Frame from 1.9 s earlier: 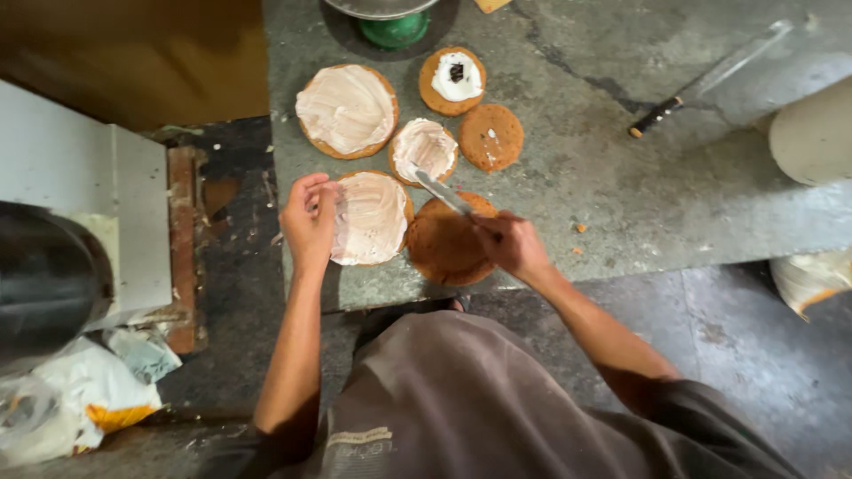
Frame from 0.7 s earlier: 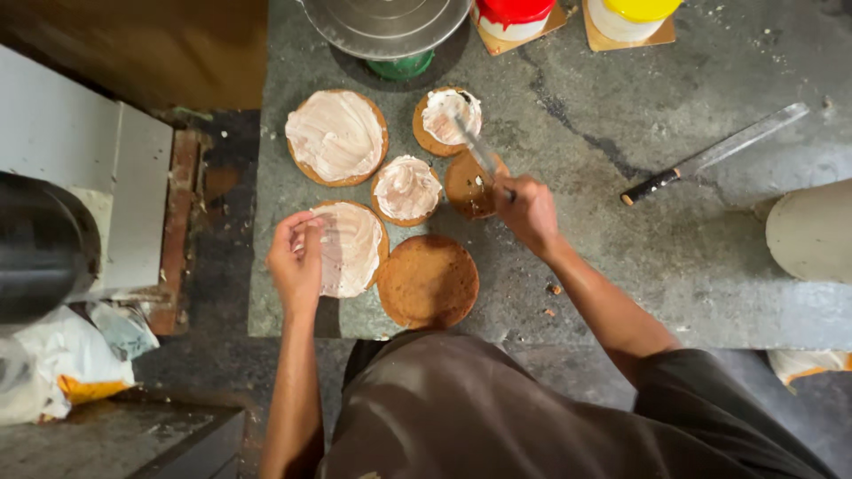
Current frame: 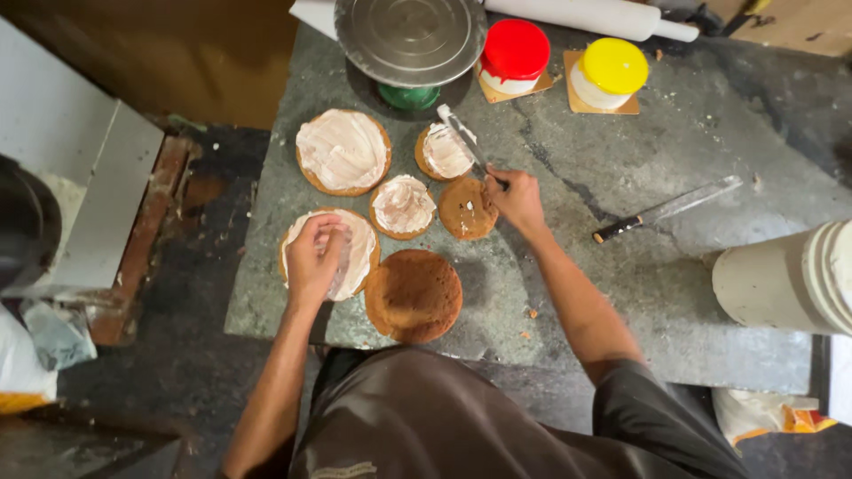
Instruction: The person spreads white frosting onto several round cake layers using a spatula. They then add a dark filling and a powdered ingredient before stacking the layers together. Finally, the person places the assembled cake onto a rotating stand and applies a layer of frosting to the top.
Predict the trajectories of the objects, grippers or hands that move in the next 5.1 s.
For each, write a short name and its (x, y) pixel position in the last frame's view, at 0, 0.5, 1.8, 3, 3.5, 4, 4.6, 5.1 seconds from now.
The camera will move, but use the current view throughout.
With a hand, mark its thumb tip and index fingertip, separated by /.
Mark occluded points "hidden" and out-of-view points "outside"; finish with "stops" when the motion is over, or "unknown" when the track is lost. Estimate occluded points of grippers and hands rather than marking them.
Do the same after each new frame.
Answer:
red-handled icing spatula: (477, 154) (500, 191) (489, 210) (580, 245) (620, 290) (623, 286) (588, 278) (583, 288)
small frosted cake layer: (446, 150) (446, 150) (446, 150) (470, 143) (464, 149) (463, 135) (418, 202) (409, 204)
left hand: (341, 230)/(339, 221) (369, 236)/(367, 228) (357, 254)/(353, 243) (441, 147)/(418, 141) (459, 114)/(434, 140) (421, 99)/(465, 115) (397, 150)/(399, 186) (471, 214)/(474, 163)
right hand: (493, 182)/(494, 170) (505, 206)/(502, 189) (503, 229)/(505, 216) (565, 263)/(576, 264) (598, 313)/(609, 319) (595, 304)/(608, 310) (565, 298)/(577, 303) (559, 311)/(569, 320)

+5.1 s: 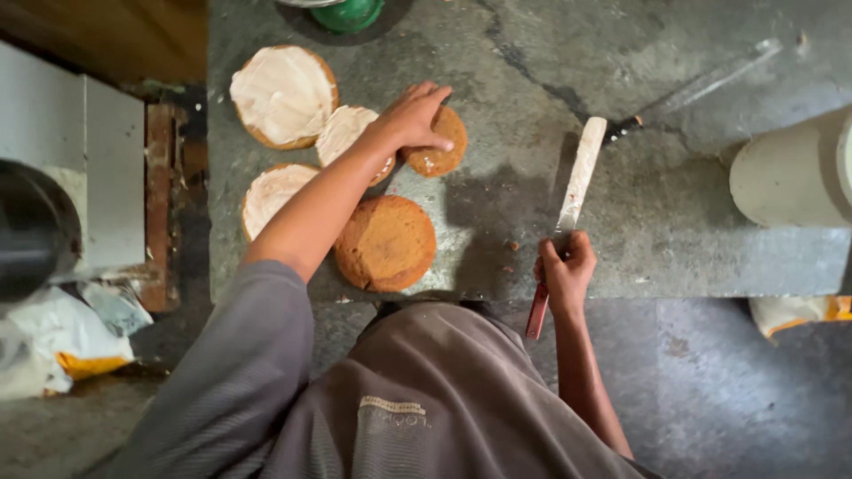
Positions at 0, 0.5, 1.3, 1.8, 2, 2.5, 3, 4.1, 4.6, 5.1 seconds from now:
red-handled icing spatula: (570, 214) (573, 234) (516, 207) (530, 206) (535, 198) (537, 198) (489, 199) (430, 205) (449, 197) (452, 194)
small plain cake layer: (437, 142) (423, 158) (353, 141) (369, 131) stops
large frosted cake layer: (280, 200) (280, 200) (280, 200) (280, 200) (280, 200) (280, 200) (327, 195) (320, 191) (335, 199) (331, 197)
left hand: (448, 147)/(446, 88) (424, 164)/(426, 132) (341, 118)/(341, 112) (382, 128)/(369, 97) (398, 128)/(391, 102) (353, 123)/(337, 101) (308, 166)/(306, 197) (262, 160)/(305, 153) (273, 174)/(306, 164) (233, 169)/(294, 167)
right hand: (545, 241)/(556, 249) (552, 255)/(564, 266) (499, 228)/(508, 232) (512, 227)/(523, 230) (517, 225)/(527, 225) (521, 219)/(532, 222) (476, 225)/(490, 230) (411, 231)/(421, 238) (430, 223)/(441, 231) (434, 221)/(446, 230)

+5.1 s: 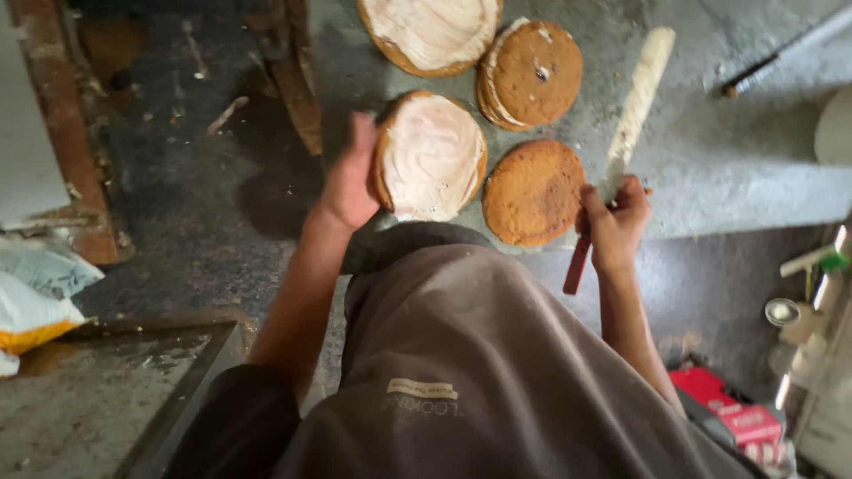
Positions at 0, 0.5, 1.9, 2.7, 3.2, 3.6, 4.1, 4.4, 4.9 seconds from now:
red-handled icing spatula: (616, 160) (623, 178) (551, 163) (605, 221) (593, 214) (615, 213) (648, 211) (590, 188) (430, 56)
large frosted cake layer: (431, 156) (433, 155) (386, 4) outside stops
large plain cake layer: (534, 193) (534, 193) (534, 193) (530, 208) (545, 210) (569, 203) (503, 183) (413, 142) (260, 168)
left hand: (369, 125)/(426, 122) (345, 106)/(429, 110) outside (498, 200)/(488, 158) (518, 189)/(506, 181) (515, 170)/(556, 179) (444, 104)/(510, 134) (316, 47)/(417, 87) (106, 121)/(240, 114)
right hand: (588, 187)/(603, 196) (589, 189)/(604, 197) (530, 188)/(539, 196) (590, 232)/(590, 232) (582, 219)/(573, 224) (604, 220)/(592, 223) (634, 214)/(623, 214) (579, 202)/(576, 190) (421, 117)/(439, 68)

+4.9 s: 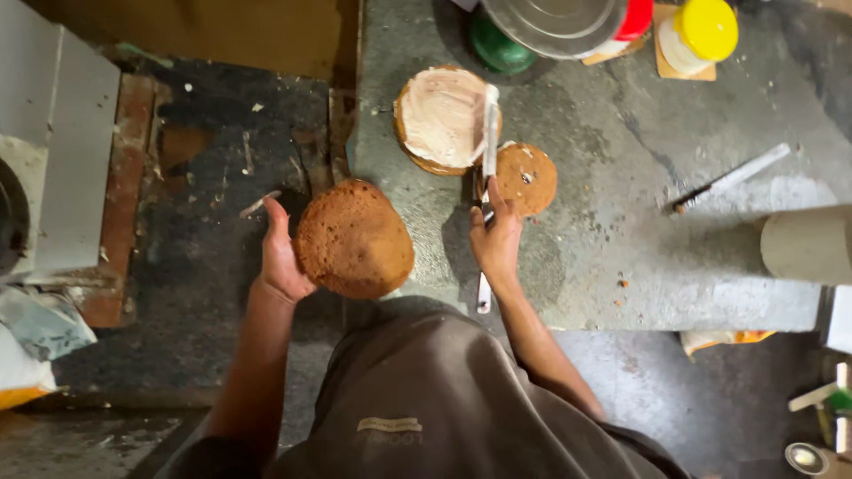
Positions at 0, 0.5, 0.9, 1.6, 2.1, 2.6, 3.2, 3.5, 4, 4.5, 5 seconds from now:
red-handled icing spatula: (489, 170) (458, 160) (438, 180) (591, 245) (586, 238) (580, 212) (471, 172) (481, 172) (467, 178) (516, 137) (504, 199)
large plain cake layer: (354, 239) (349, 212) (354, 199) (468, 120) (463, 131) (456, 136) stops
left hand: (265, 198)/(348, 200) (249, 169)/(342, 178) (263, 144)/(353, 162) (464, 12)/(505, 88) (489, 64)/(477, 83) (518, 119)/(514, 84) (425, 112)/(420, 88) (397, 95)/(401, 85) (362, 116)/(376, 112) (394, 162)/(408, 168) (461, 271)/(451, 305)
right hand: (478, 212)/(495, 179) (464, 208)/(465, 169) (447, 228)/(450, 191) (564, 273)/(589, 251) (567, 271)/(588, 249) (563, 247)/(579, 221) (471, 215)/(475, 186) (479, 212)/(485, 183) (476, 191)/(470, 174) (503, 174)/(529, 134) (561, 118)/(549, 122)

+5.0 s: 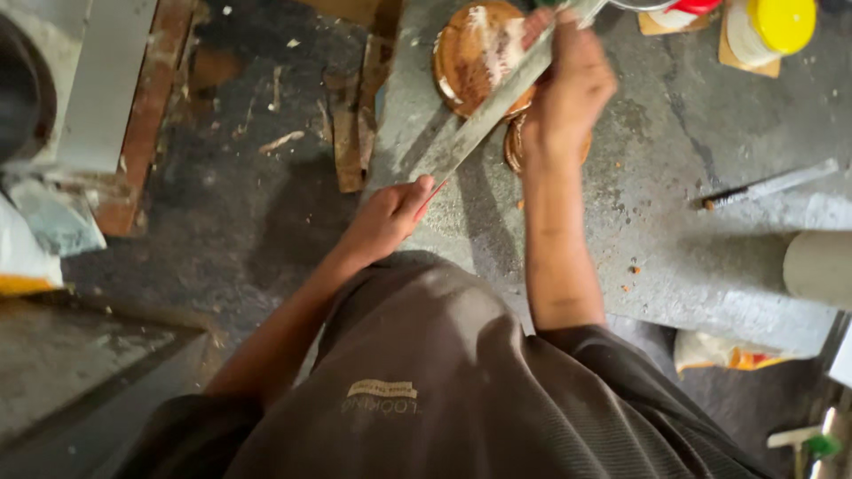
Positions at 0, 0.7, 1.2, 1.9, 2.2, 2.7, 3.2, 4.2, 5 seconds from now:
red-handled icing spatula: (486, 117) (408, 94) (498, 142) (456, 157) (622, 208) (691, 197) (817, 164) (560, 241) (655, 316)
small plain cake layer: (519, 144) (519, 144) (519, 144) (519, 144) (519, 144) (519, 144) (519, 144) (561, 142) (570, 183)
metal cake turntable with green base: outside outside outside outside outside outside (706, 74) (745, 214) (745, 214)
left hand: (424, 185)/(411, 224) (411, 207)/(405, 205) (392, 214)/(388, 197) (392, 213)/(392, 196) (448, 179)/(443, 166) outside (657, 27)/(632, 7) (569, 152)/(516, 146) (579, 176)/(563, 172)
right hand: (567, 35)/(553, 38) (403, 139)/(407, 121) (486, 181)/(503, 150) (462, 197)/(465, 174) (598, 237)/(588, 232) (671, 226)/(666, 221) (779, 192)/(775, 198) (550, 215)/(553, 202) (655, 331)/(643, 327)

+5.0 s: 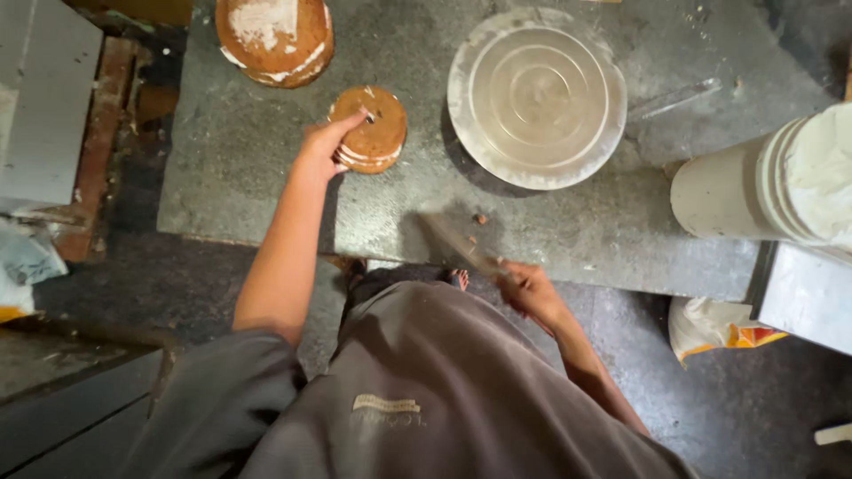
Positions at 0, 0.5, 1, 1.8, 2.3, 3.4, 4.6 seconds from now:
red-handled icing spatula: (479, 257) (521, 218) (646, 225) (692, 196) stops
small plain cake layer: (369, 125) (353, 145) (406, 95) (574, 76) (583, 77) (536, 76) (533, 82)
left hand: (364, 114)/(364, 115) (342, 138)/(333, 128) (379, 81)/(402, 59) (563, 12)/outside (554, 24)/(540, 7) (522, 42)/(512, 30) (528, 51)/(512, 32)
right hand: (494, 276)/(487, 274) (536, 252)/(529, 243) (640, 226)/(656, 215) (647, 31)/(600, 33) (672, 27)/(636, 14) (605, 40)/(556, 40) (551, 45)/(541, 42)

